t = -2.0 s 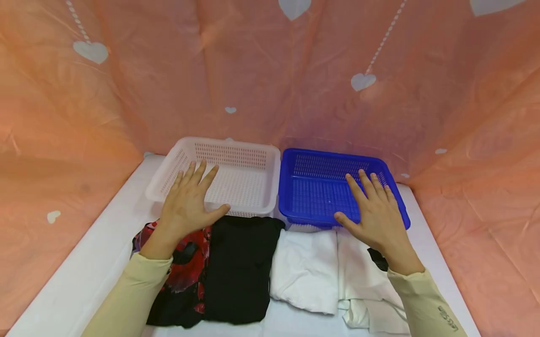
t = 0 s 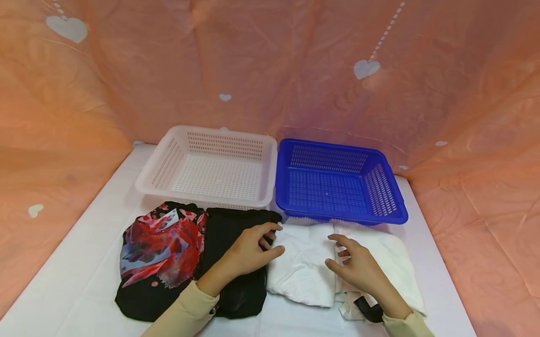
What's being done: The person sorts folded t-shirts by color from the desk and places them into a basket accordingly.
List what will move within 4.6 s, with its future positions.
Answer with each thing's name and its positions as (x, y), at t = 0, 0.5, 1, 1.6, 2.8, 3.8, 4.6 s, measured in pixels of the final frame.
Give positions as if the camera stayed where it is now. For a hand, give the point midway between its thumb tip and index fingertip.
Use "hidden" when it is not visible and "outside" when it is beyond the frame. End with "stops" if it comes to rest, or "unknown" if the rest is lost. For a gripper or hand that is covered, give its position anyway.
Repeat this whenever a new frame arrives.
small folded white t-shirt: (301, 264) (301, 264) (301, 264) (303, 263) (303, 270) (322, 207) (336, 174)
left hand: (280, 240) (278, 246) (282, 249) (282, 250) (285, 256) (298, 205) (313, 170)
right hand: (324, 249) (323, 251) (321, 251) (314, 254) (310, 264) (340, 208) (351, 175)

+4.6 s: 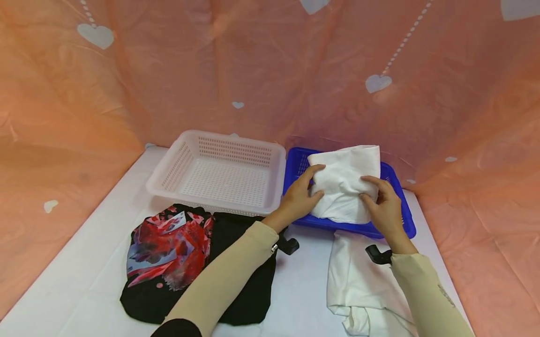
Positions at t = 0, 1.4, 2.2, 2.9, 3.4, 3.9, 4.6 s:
small folded white t-shirt: (344, 184) (335, 198) (337, 201) (332, 200) stops
left hand: (321, 179) (317, 192) (323, 189) (343, 226) (343, 259) (342, 266) (345, 266)
right hand: (359, 186) (348, 197) (352, 191) (365, 231) (391, 269) (394, 276) (387, 277)

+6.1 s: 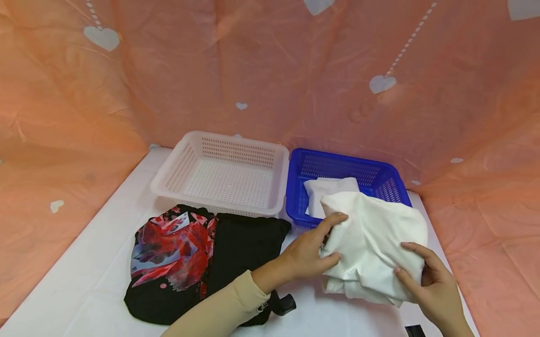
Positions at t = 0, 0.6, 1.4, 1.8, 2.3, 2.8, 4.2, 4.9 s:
large folded off-white t-shirt: (373, 247) (376, 188) (351, 188) (343, 192) (340, 196) (342, 198) stops
left hand: (340, 236) (331, 184) (322, 183) (321, 187) (317, 192) (318, 184) (234, 247) (218, 250)
right hand: (396, 257) (396, 203) (370, 194) (363, 194) (359, 194) (362, 187) (276, 255) (266, 261)

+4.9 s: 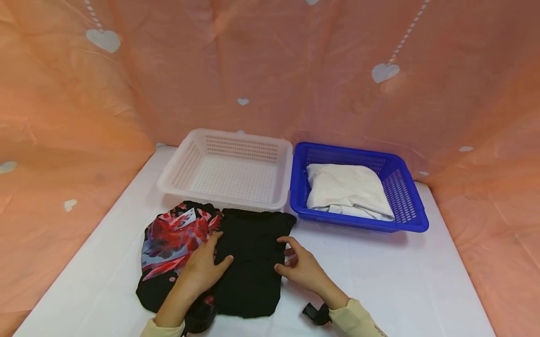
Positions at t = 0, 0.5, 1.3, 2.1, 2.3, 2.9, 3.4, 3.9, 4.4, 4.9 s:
folded plain black t-shirt: (251, 262) (252, 263) (258, 260) (246, 203) (244, 181) (241, 164) (239, 173) (239, 178) (239, 177) (246, 177)
left hand: (225, 245) (239, 254) (246, 250) (227, 196) (223, 175) (222, 153) (222, 162) (219, 170) (208, 171) (184, 211)
right hand: (272, 255) (264, 256) (266, 260) (262, 202) (259, 181) (251, 158) (247, 168) (247, 175) (244, 177) (235, 207)

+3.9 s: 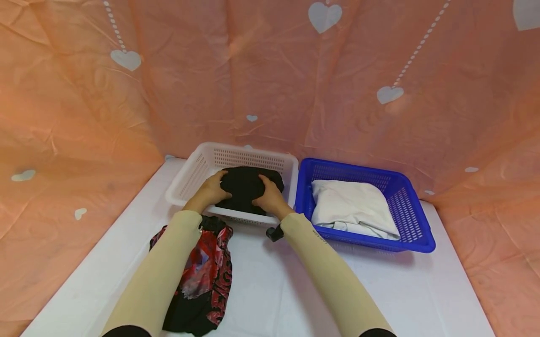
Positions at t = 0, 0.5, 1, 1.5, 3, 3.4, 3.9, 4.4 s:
black t-shirt with red print: (192, 274) (192, 274) (192, 274) (191, 270) (201, 251) (219, 210) (241, 173) (248, 186)
left hand: (225, 182) (215, 183) (191, 221) (163, 254) (170, 240) (186, 199) (216, 161) (224, 178)
right hand: (253, 188) (251, 189) (241, 219) (218, 260) (214, 246) (232, 205) (252, 171) (255, 184)

